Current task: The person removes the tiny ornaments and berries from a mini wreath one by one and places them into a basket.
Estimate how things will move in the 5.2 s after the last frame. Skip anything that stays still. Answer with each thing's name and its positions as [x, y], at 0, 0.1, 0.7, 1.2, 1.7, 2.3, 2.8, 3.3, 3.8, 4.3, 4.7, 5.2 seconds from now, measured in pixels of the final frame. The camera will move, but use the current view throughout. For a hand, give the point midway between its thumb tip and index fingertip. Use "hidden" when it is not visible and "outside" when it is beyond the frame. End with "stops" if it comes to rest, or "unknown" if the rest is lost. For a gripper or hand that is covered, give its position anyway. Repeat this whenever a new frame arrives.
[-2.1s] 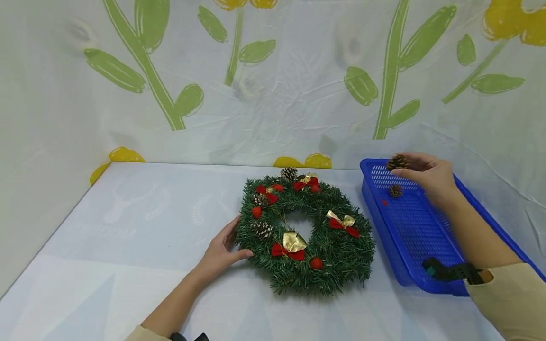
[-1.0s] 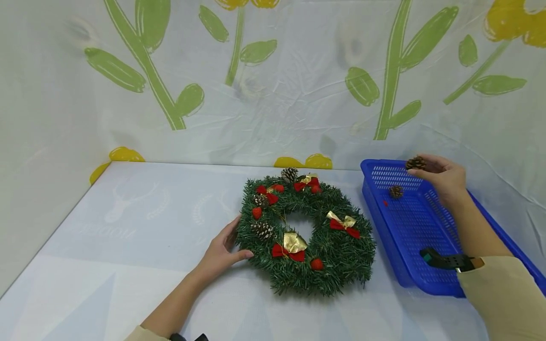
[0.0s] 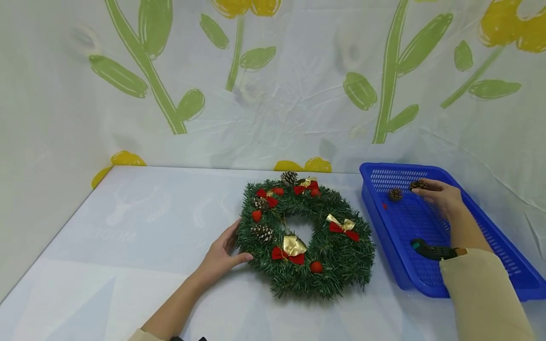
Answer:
brown pine cone: [418, 186] [418, 188] [412, 201] [408, 203] stops
right hand: [414, 183] [412, 186] [412, 200] [408, 202] [409, 191] [400, 180] [393, 172] [389, 167] [384, 164] [373, 168] [368, 181] [362, 202]

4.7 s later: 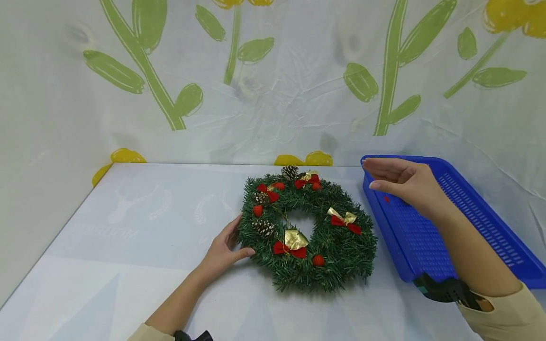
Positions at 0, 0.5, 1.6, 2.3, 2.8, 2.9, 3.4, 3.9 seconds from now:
right hand: [369, 174] [364, 196] [330, 242] [316, 261] [312, 265] [312, 265] [312, 261] [318, 253]

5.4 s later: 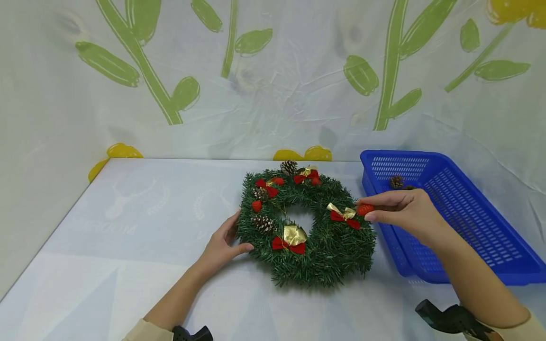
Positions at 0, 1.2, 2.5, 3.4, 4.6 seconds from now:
red berry ornament: [364, 209] [417, 169] hidden [397, 207] [394, 205]
right hand: [363, 209] [416, 169] unknown

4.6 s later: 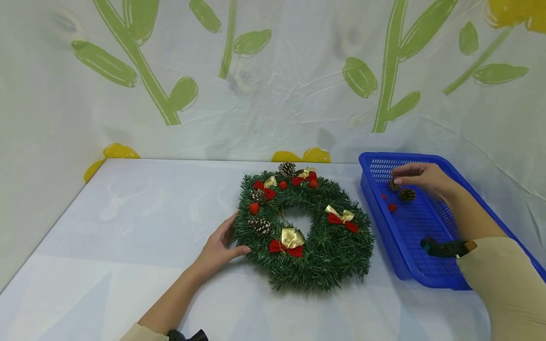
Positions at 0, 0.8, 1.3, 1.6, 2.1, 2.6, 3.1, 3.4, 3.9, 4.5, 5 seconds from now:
right hand: [393, 179] [378, 162] [353, 160] [342, 153] [332, 156] [314, 169] [310, 183] [310, 188] [309, 187] [309, 176] [308, 176]

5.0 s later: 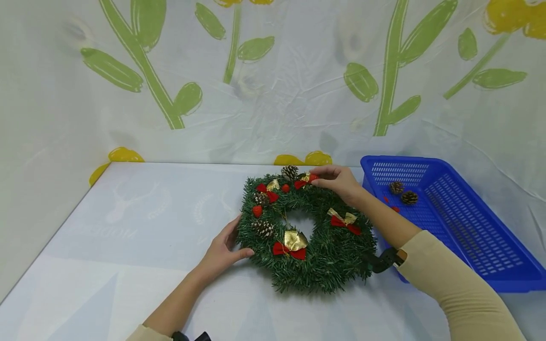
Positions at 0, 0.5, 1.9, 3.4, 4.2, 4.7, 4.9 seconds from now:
red berry ornament: [313, 177] [319, 177] [369, 169] [417, 188] [408, 210] [406, 217] [405, 217]
right hand: [310, 178] [317, 176] [369, 168] [417, 189] [407, 212] [404, 218] [405, 213]

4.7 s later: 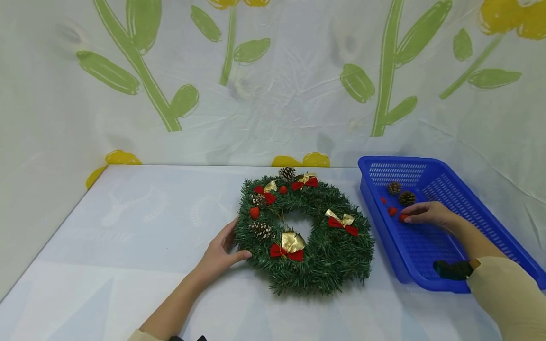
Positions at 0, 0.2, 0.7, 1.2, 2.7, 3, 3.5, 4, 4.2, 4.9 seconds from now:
right hand: [402, 218] [403, 213] [401, 201] [391, 189] [343, 155] [329, 153] [301, 153] [285, 154] [285, 154] [281, 172]

